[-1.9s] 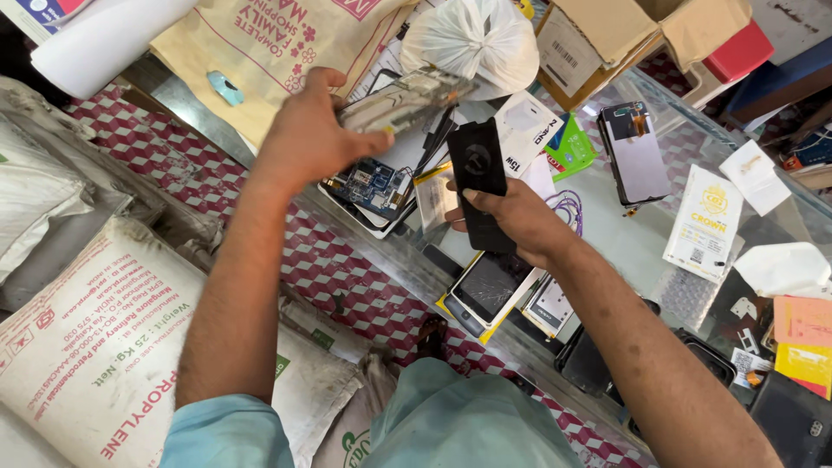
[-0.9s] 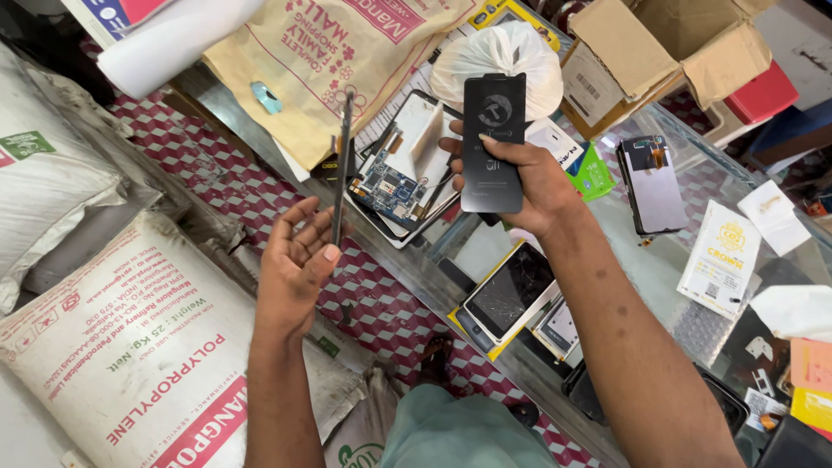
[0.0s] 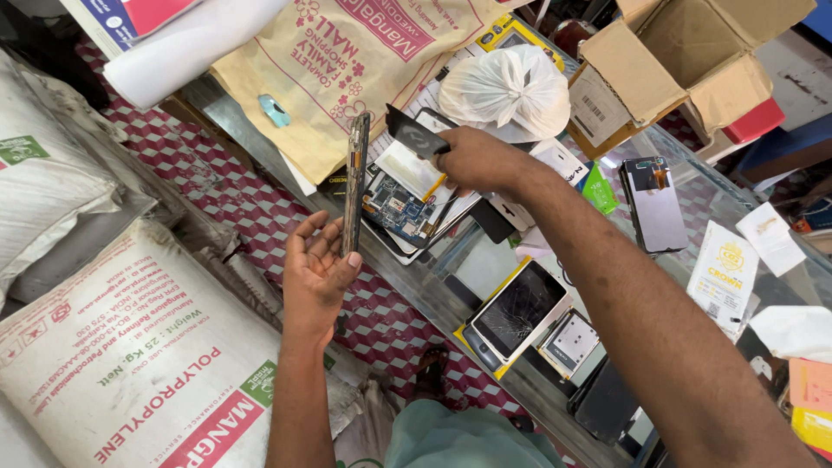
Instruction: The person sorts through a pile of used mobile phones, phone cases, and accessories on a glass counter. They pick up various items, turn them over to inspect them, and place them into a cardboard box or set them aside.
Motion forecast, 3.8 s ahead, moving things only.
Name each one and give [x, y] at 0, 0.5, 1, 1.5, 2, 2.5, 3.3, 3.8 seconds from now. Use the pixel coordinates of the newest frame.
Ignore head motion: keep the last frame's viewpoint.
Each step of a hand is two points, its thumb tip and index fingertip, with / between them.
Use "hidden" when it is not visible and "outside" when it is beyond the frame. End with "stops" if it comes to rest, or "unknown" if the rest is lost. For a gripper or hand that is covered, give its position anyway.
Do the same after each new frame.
opened tablet chassis: [355, 186] [338, 188] [336, 214] [355, 193] [361, 186] [356, 187] [371, 189] [369, 176]
black screen protector with logo: [419, 135] [401, 132] [417, 112] [452, 135] [482, 165] [497, 170] [491, 172] [507, 171]
white battery with yellow edge: [411, 169] [412, 164] [428, 162] [434, 157] stops
left hand: [357, 255]/[322, 214] [360, 256]/[306, 223] [364, 275]/[283, 243] [375, 253]/[293, 217] [378, 250]/[300, 210] [375, 249]/[300, 213] [386, 256]/[311, 212] [385, 239]/[315, 203]
right hand: [435, 162]/[430, 162] [435, 157]/[415, 145] [441, 139]/[435, 131] [461, 162]/[464, 174] [472, 164]/[466, 169] [483, 172]/[475, 181] [479, 172]/[466, 179] [496, 171]/[477, 171]

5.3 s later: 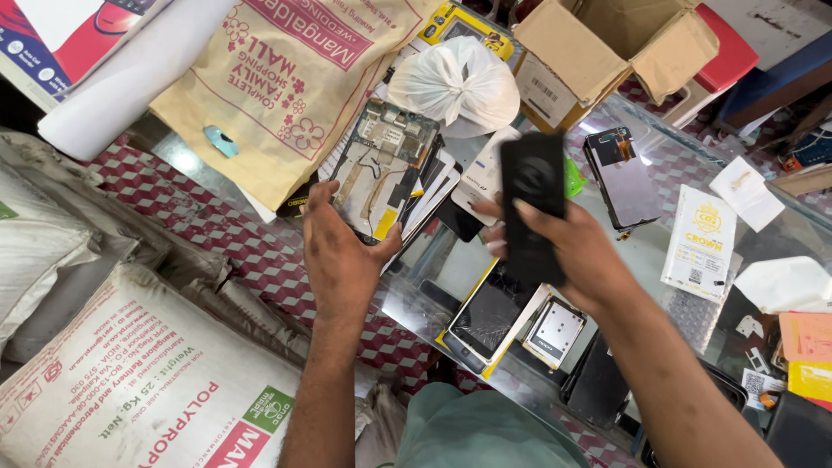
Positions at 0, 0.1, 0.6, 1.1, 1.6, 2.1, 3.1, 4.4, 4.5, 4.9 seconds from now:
opened tablet chassis: [382, 169] [386, 173] [389, 176] [388, 181] [393, 165] [439, 212] stops
black screen protector with logo: [533, 208] [591, 238] [763, 382] [794, 413] outside outside [591, 352] [510, 354] [516, 353] [532, 355]
white packet with yellow crown logo: [699, 242] [699, 242] [699, 242] [699, 242] [699, 242] [699, 242] [699, 242] [764, 242] [768, 271] [687, 290]
bubble wrap sleeve: hidden hidden [688, 307] [688, 307] [688, 307] [688, 307] [688, 307] [688, 307] [688, 307] [668, 312]
black phone display panel: hidden hidden hidden hidden hidden hidden hidden [679, 297] [679, 297] [653, 310]
left hand: [396, 229]/[332, 183] [400, 230]/[336, 179] [399, 234]/[331, 177] [398, 246]/[329, 183] [388, 229]/[326, 159] [607, 359]/[590, 346] [603, 326]/[621, 294] [523, 335]/[524, 299] [529, 332]/[529, 299] [552, 336]/[551, 304]
right hand: [521, 204]/[500, 197] [579, 237]/[551, 229] [743, 368]/[716, 347] [775, 400]/[747, 373] outside/[820, 433] outside/[796, 438] [773, 421]/[746, 401] [752, 251]/[748, 245] [757, 270]/[748, 265] [686, 289]/[696, 291]

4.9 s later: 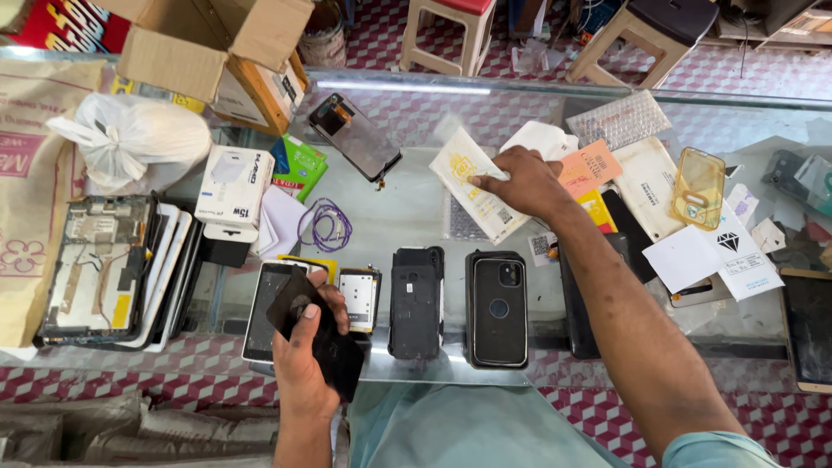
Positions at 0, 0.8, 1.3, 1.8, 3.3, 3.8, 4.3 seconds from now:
black screen protector with logo: [316, 334] [336, 321] [433, 288] [414, 303] [439, 305] [436, 311] [453, 293]
white packet with yellow crown logo: [478, 185] [540, 107] [596, 196] [686, 200] [581, 244] [591, 248] [613, 243]
bubble wrap sleeve: [463, 214] [478, 145] [506, 206] [514, 217] [537, 261] [550, 268] [575, 264]
black phone display panel: [463, 218] [478, 149] [499, 210] [499, 224] [517, 263] [533, 271] [556, 261]
left hand: [318, 309]/[322, 277] [350, 292]/[339, 260] [463, 283]/[464, 240] [432, 309]/[440, 258] [464, 319]/[470, 277] [461, 325]/[465, 275] [477, 314]/[474, 255]
right hand: [475, 184]/[493, 179] [522, 117]/[527, 91] [582, 209]/[573, 198] [670, 223]/[669, 196] [596, 272]/[591, 246] [595, 268]/[593, 248] [612, 265]/[611, 245]

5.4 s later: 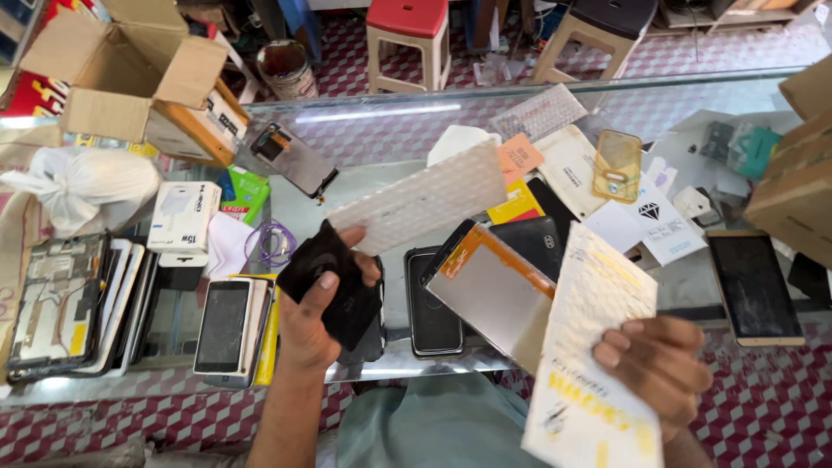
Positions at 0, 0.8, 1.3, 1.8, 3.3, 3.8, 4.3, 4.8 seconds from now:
black screen protector with logo: [330, 283] [403, 308] [345, 285] [323, 296] [314, 298] [315, 286] [356, 302] [356, 304]
white packet with yellow crown logo: [594, 348] [457, 204] [698, 208] [619, 218] [536, 234] [531, 249] [519, 242] [475, 192]
bubble wrap sleeve: [419, 199] [518, 300] [431, 223] [415, 231] [416, 242] [420, 234] [441, 244] [400, 228]
black phone display panel: [494, 294] [439, 277] [663, 169] [565, 221] [483, 247] [486, 250] [455, 245] [409, 232]
left hand: [336, 282]/[357, 235] [415, 261]/[464, 270] [318, 251]/[385, 239] [292, 269]/[342, 249] [287, 269]/[344, 249] [303, 264]/[360, 235] [361, 289]/[398, 260] [335, 282]/[397, 255]
right hand: [574, 361]/[604, 347] [460, 241]/[460, 221] [728, 200]/[740, 216] [624, 221]/[626, 220] [531, 245]/[537, 238] [542, 249]/[546, 247] [512, 253]/[518, 247] [504, 219]/[469, 199]

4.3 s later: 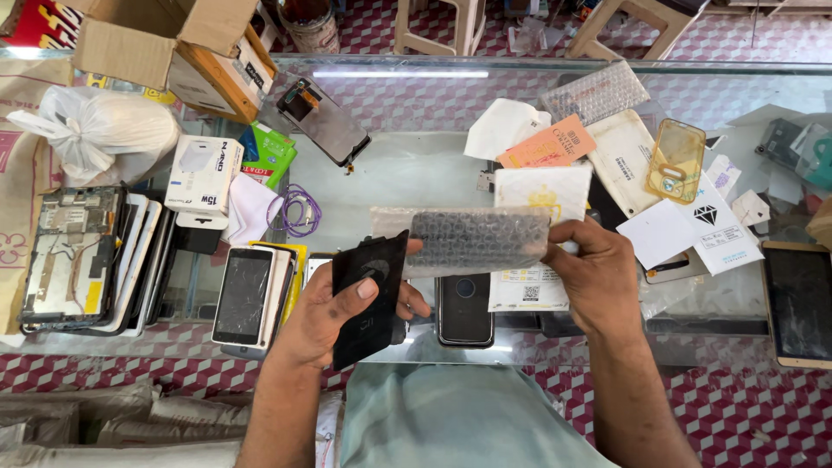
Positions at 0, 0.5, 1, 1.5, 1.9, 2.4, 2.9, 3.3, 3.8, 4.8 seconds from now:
black screen protector with logo: [368, 299] [369, 295] [365, 297] [361, 242] [394, 316] [376, 300] [425, 207] [411, 201] [429, 179] [429, 179]
white packet with yellow crown logo: [538, 237] [500, 184] [539, 144] [481, 140] [408, 145] [691, 239] [760, 352] [738, 330] [636, 274] [633, 293]
bubble wrap sleeve: [460, 239] [425, 219] [446, 196] [426, 216] [418, 248] [355, 230] [416, 152] [408, 150] [440, 143] [440, 143]
black phone display panel: [473, 239] [428, 223] [451, 203] [427, 224] [418, 256] [361, 241] [418, 161] [409, 155] [440, 149] [440, 149]
silver-backed LCD with orange flex cable: [322, 121] [322, 121] [322, 121] [322, 121] [322, 121] [322, 121] [322, 121] [322, 121] [322, 121] [347, 114]
left hand: [373, 284]/[411, 251] [343, 270]/[409, 243] [347, 279]/[396, 242] [322, 202]/[387, 181] [409, 239]/[447, 221] [346, 227]/[374, 176] [416, 131]/[416, 123] [407, 140]/[373, 119] [590, 266]/[570, 255] [371, 110]/[298, 86]
right hand: [530, 247]/[537, 242] [528, 214]/[492, 191] [508, 175]/[516, 158] [473, 176]/[476, 162] [413, 190]/[421, 169] [668, 253]/[691, 231] [757, 360]/outside [737, 338]/[783, 289] [648, 278]/[654, 251] [644, 297]/[656, 291]

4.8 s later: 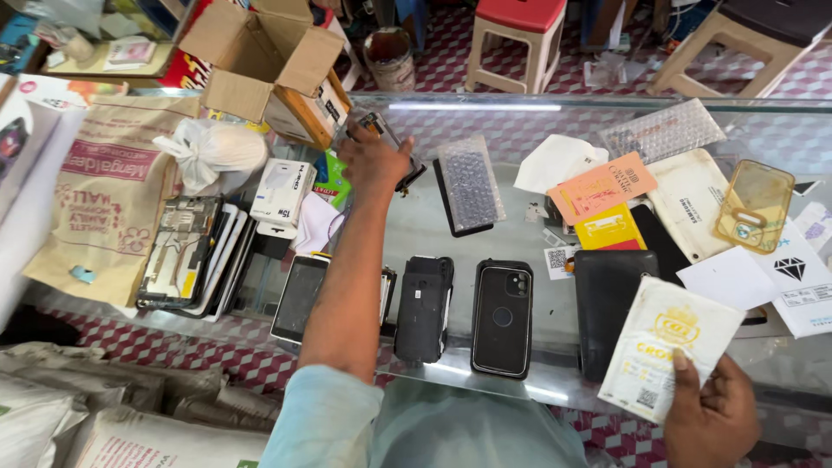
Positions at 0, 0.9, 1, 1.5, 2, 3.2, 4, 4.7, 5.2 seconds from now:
white packet with yellow crown logo: [670, 348] [683, 339] [677, 339] [704, 342] [573, 314] [610, 330] [628, 280] [664, 255] [615, 251]
silver-backed LCD with orange flex cable: [387, 148] [395, 144] [392, 146] [374, 154] [410, 162] stops
white Bhaiwad HD+ packet with diamond logo: [798, 279] [798, 279] [798, 279] [798, 279] [798, 279] [639, 325] [593, 327] [621, 302] [626, 309]
translucent white phone-shaped film: hidden hidden hidden hidden hidden [822, 268] [787, 218] outside [737, 306]
white phone-shaped backing card: hidden hidden hidden hidden outside outside [790, 238] [783, 248] [783, 248]
small barcode label: [814, 221] [814, 221] [814, 221] [814, 221] [814, 221] [814, 221] [744, 207] [743, 193] [743, 193]
left hand: [410, 144]/[346, 123] [402, 164]/[368, 105] [403, 165]/[364, 111] [394, 174]/[341, 129] [590, 324]/[590, 311] [616, 323]/[627, 323] [604, 328]/[598, 317] [633, 303]/[629, 292] [629, 309]/[629, 299]
right hand: [681, 355]/[697, 349] [695, 348]/[712, 345] [690, 347]/[706, 343] [723, 354]/[747, 339] [603, 364]/[628, 313] [682, 355]/[680, 343] [747, 251]/[804, 217] outside [715, 330]/[714, 309]

